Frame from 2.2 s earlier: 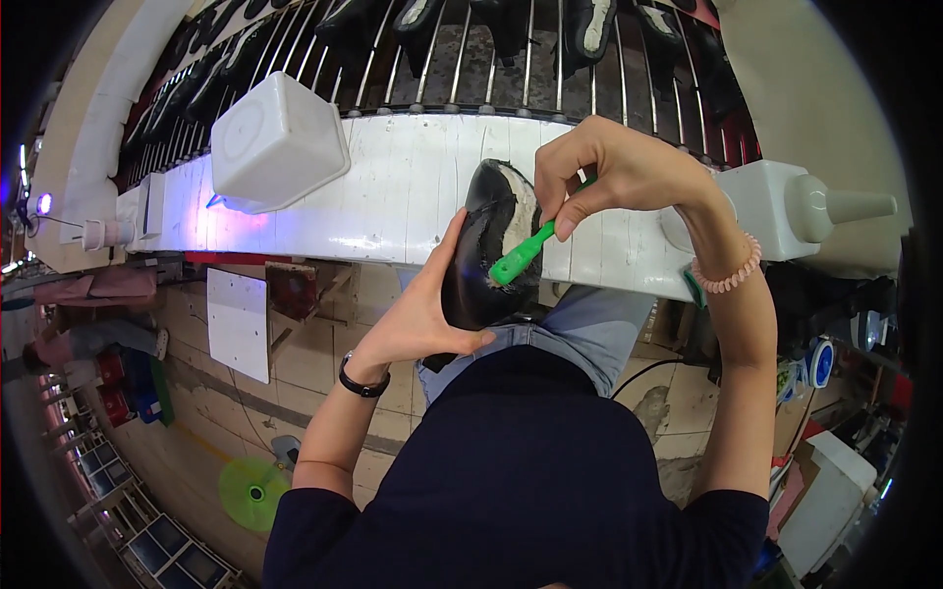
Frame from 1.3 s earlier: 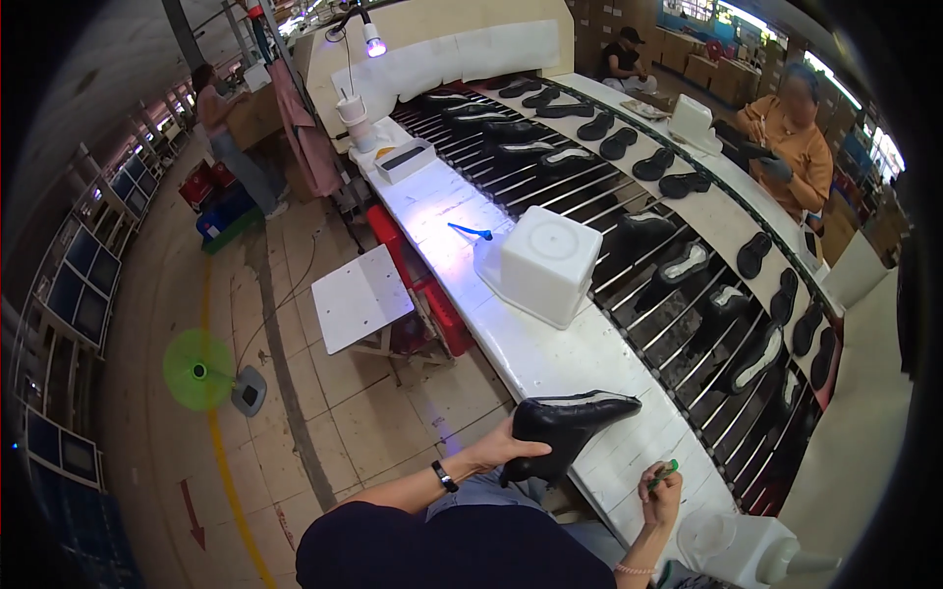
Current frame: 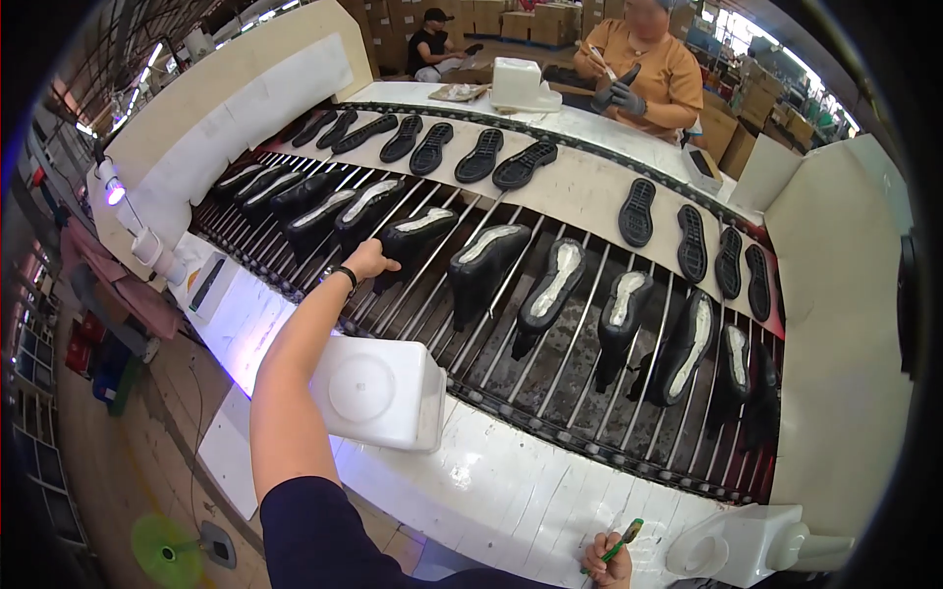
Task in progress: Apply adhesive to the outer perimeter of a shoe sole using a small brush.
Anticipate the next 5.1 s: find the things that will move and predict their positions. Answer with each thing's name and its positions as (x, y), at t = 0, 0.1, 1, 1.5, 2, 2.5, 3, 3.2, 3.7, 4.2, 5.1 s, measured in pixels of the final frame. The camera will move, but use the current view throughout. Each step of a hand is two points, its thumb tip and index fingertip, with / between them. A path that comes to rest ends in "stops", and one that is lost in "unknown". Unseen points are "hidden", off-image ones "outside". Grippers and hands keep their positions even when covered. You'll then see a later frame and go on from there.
green toothbrush: (619, 543) (618, 549) (654, 582) (695, 570) (693, 559) (711, 555) outside outside (635, 531) (602, 583) outside
black ankle boot: (551, 290) (551, 290) (542, 311) (585, 528) (578, 530) outside outside outside (568, 588) outside outside
left hand: (399, 268)/(383, 263) (391, 276)/(376, 272) (534, 318)/(535, 277) (547, 570)/(576, 556) (593, 516)/(571, 487) outside/(562, 555) outside/(543, 576) outside/(547, 583) outside/(555, 581) outside/(553, 586) outside/(573, 580)
right hand: (601, 551)/(599, 544) (611, 549)/(602, 549) outside/(647, 583) (691, 586)/(697, 585) (692, 574)/(695, 571) (699, 572)/(705, 564) outside outside (636, 547)/(638, 545) (613, 587)/(612, 585) outside

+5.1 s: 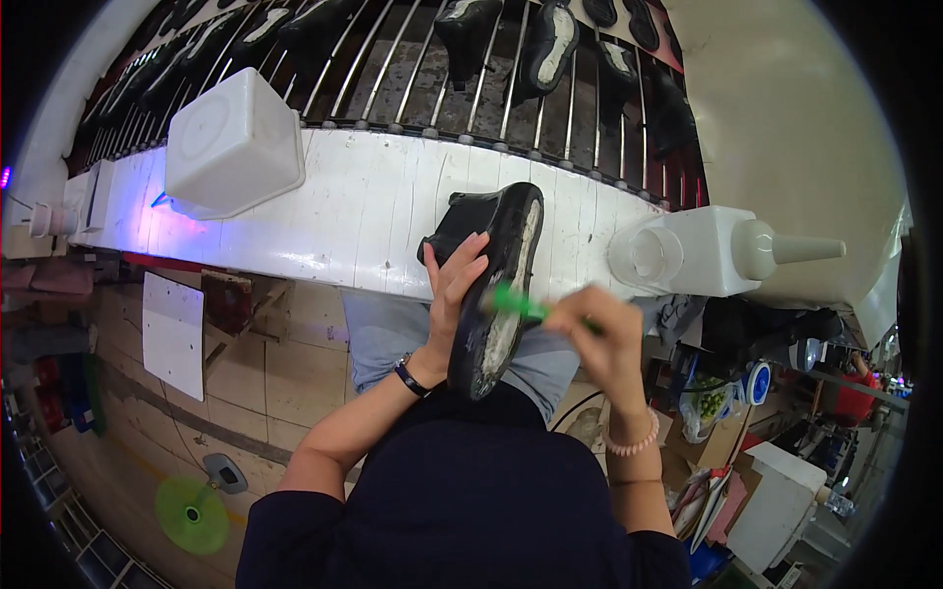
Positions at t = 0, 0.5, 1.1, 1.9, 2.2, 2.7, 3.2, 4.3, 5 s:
green toothbrush: (530, 308) (545, 288) (528, 341) (549, 301) (605, 265) (650, 257) (639, 269) (621, 234) (641, 206)
black ankle boot: (491, 287) (489, 280) (493, 287) (511, 260) (511, 268) (464, 232) (410, 225) (549, 266) (548, 267)
left hand: (514, 309)/(479, 263) (519, 299)/(474, 250) (515, 312)/(495, 229) (476, 321)/(532, 261) (480, 332)/(536, 249) (434, 291)/(469, 222) (364, 198)/(406, 189) (543, 280)/(523, 201) (550, 298)/(537, 187)
right hand: (543, 329)/(547, 320) (559, 308)/(561, 312) (545, 351)/(551, 333) (584, 304)/(590, 284) (610, 282)/(617, 271) (651, 281)/(657, 269) (645, 288)/(648, 287) (630, 254)/(640, 241) (665, 226)/(674, 215)

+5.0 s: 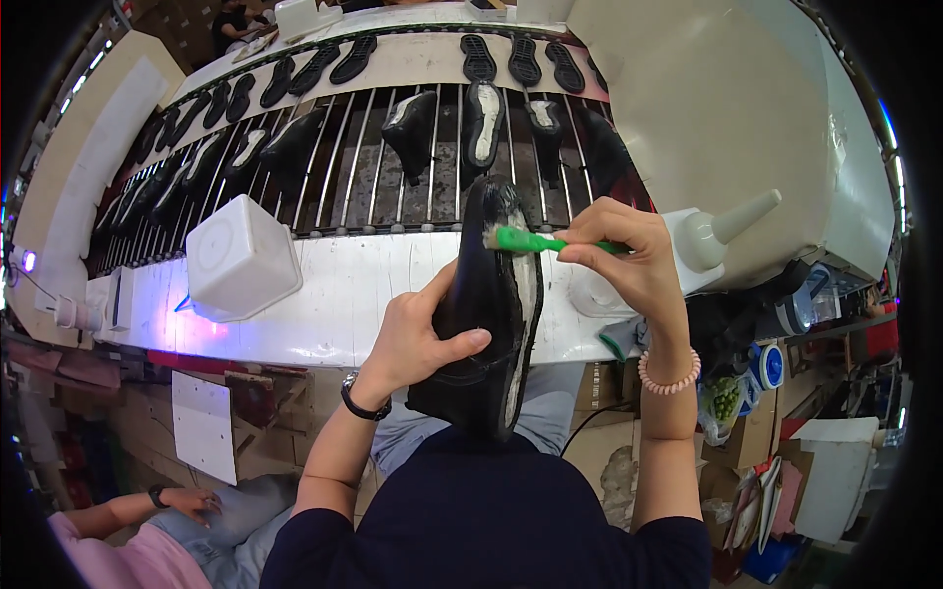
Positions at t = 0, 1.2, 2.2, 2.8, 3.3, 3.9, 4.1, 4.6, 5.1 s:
green toothbrush: (539, 243) (524, 387) (517, 364) (518, 351) (493, 345) (552, 313) (591, 303) (537, 312) (528, 316)
black ankle boot: (486, 314) (464, 311) (485, 368) (478, 395) (475, 381) (459, 364) (434, 327) (408, 307) (366, 289)
left hand: (489, 336)/(467, 254) (442, 292)/(452, 270) (485, 305)/(519, 323) (498, 376)/(529, 408) (491, 311)/(525, 366) (470, 325)/(514, 362) (427, 275)/(467, 294) (422, 337)/(383, 305) (380, 339)/(346, 309)
right hand: (565, 251)/(571, 240) (552, 374)/(561, 361) (536, 366)/(540, 343) (535, 354)/(529, 334) (519, 346)/(516, 324) (569, 308)/(567, 293) (595, 306)/(598, 299) (537, 316)/(528, 319) (534, 312)/(518, 327)

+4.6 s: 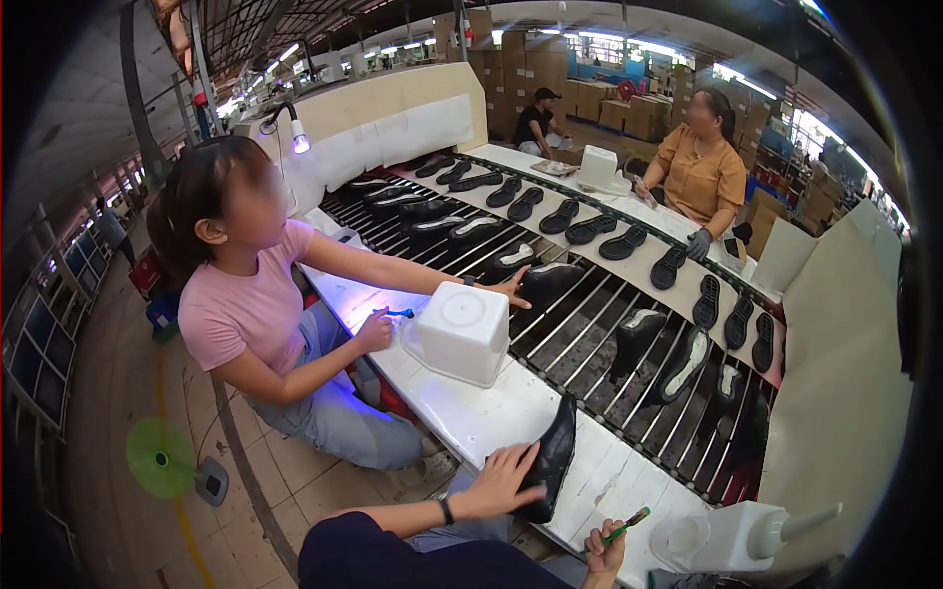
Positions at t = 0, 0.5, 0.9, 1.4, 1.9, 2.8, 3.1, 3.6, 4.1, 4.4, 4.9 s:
green toothbrush: (623, 527) (616, 526) (613, 528) (616, 529) (617, 522) (617, 524) (617, 525) (608, 527) (599, 524) stops
black ankle boot: (548, 461) (536, 428) (562, 324) (584, 311) stops
black ankle boot: (681, 367) (681, 367) (681, 367) (681, 367) (681, 367) (681, 367) (681, 367) (681, 367) (681, 367) (682, 362) (661, 352)
left hand: (542, 487)/(534, 447) (516, 466)/(512, 429) (560, 350)/(552, 334) (558, 376)/(542, 345) (555, 410)/(548, 383) (556, 410)/(548, 384) unknown
right hand: (620, 530)/(613, 528) (622, 526)/(603, 529) (620, 530)/(604, 532) (619, 531)/(602, 532) (621, 525)/(606, 526) (623, 526)/(606, 526) (623, 526)/(607, 528) (616, 526)/(596, 529) (604, 526)/(584, 527) stops

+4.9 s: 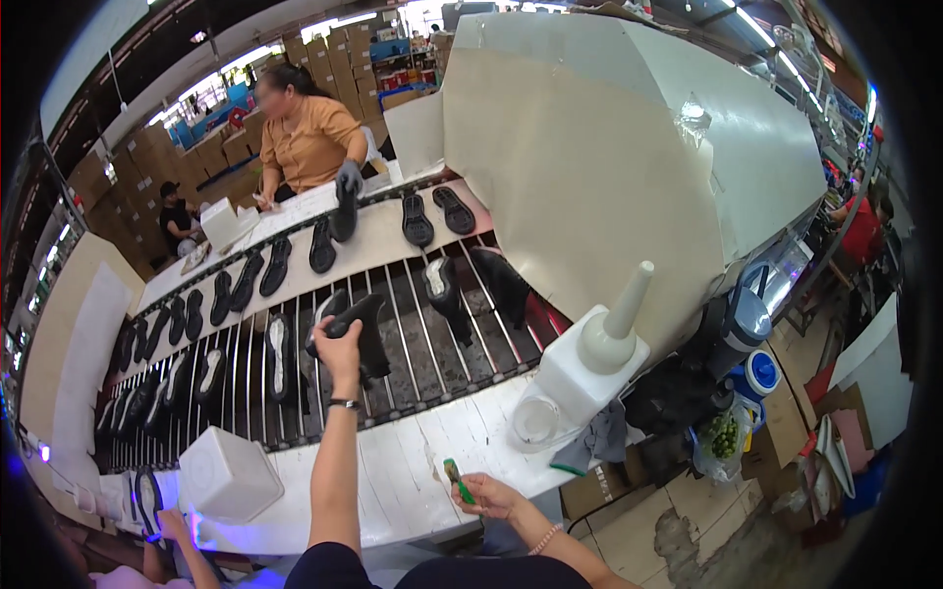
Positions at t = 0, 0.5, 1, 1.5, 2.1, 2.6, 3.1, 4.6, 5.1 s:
green toothbrush: (460, 484) (516, 444) (548, 427) (540, 421) (438, 533) (449, 460) (452, 460) (399, 490) (470, 434)
black ankle boot: (354, 327) (374, 483) (400, 491) (383, 515) (410, 519) (419, 518) (422, 517) (408, 492) (401, 466)
left hand: (356, 327)/(328, 322) (414, 531)/(400, 505) (397, 473)/(382, 467) (422, 521)/(368, 491) (460, 526)/(394, 512) (466, 520)/(404, 512) (467, 522)/(409, 514) (420, 528)/(430, 481) (400, 504)/(412, 458)
right hand: (465, 483)/(453, 495) (526, 460)/(525, 454) (554, 437)/(566, 435) (548, 438)/(550, 433) (450, 539)/(446, 528) (460, 469)/(469, 467) (465, 467)/(474, 468) (424, 489)/(411, 476) (486, 453)/(485, 446)

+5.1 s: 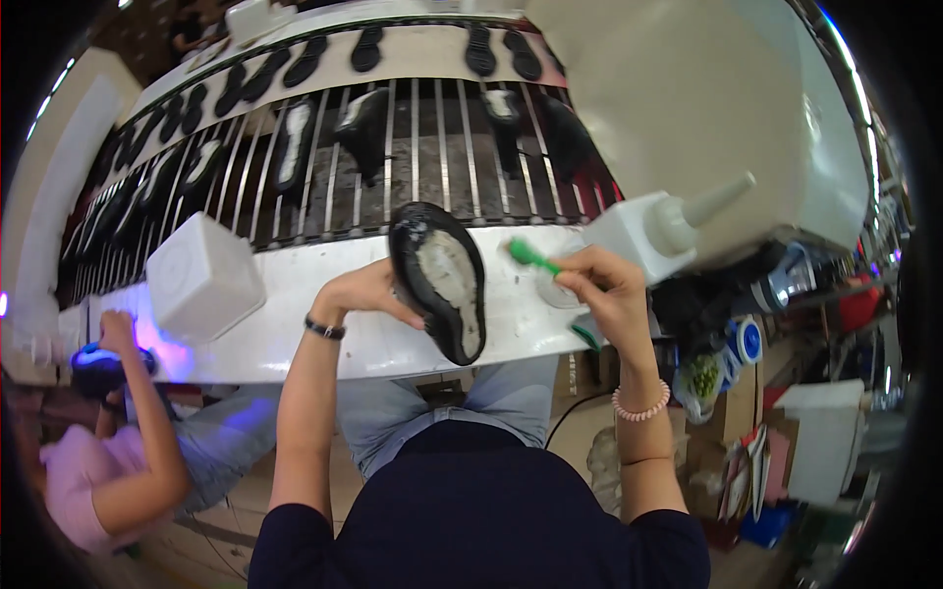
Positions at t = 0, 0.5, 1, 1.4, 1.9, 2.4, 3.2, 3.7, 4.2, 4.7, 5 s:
green toothbrush: (542, 262) (578, 291) (571, 275) (494, 342) (485, 262) (492, 270) (473, 233) (501, 369) (490, 343) (494, 344) (515, 379)
black ankle boot: (439, 283) (415, 288) (434, 332) (439, 326) (454, 330) (451, 335) (453, 331) (435, 324) (433, 319) (440, 320) (450, 332)
left hand: (420, 331)/(444, 279) (388, 294)/(408, 277) (399, 292)/(438, 298) (407, 298)/(432, 283) (454, 345)/(431, 287) (450, 342)/(434, 289) (446, 329)/(439, 291) (419, 310)/(423, 286) (411, 296)/(420, 280) (416, 287)/(431, 280) (435, 285)/(454, 291)
right hand: (555, 288)/(555, 280) (588, 306)/(595, 305) (579, 290)/(567, 290) (514, 345)/(516, 335) (504, 271)/(511, 267) (516, 269)/(525, 263) (498, 235)/(505, 233) (521, 362)/(525, 348) (520, 337)/(527, 325) (520, 336)/(525, 324) (532, 377)/(537, 362)

